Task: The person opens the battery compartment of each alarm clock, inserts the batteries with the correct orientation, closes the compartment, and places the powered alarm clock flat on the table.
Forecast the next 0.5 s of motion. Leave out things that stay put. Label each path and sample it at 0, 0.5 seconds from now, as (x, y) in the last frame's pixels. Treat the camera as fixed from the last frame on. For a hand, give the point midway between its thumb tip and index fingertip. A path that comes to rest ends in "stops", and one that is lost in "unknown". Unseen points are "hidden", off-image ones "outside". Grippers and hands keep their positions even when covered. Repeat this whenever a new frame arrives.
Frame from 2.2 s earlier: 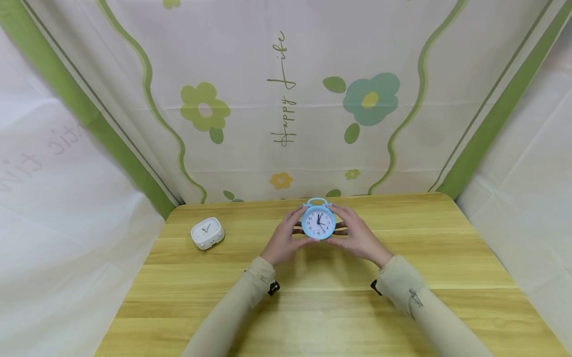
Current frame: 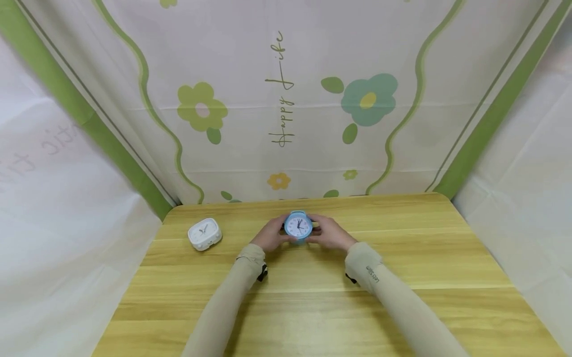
round blue alarm clock: (299, 227) (277, 229)
left hand: (296, 228) (274, 231)
right hand: (305, 229) (284, 228)

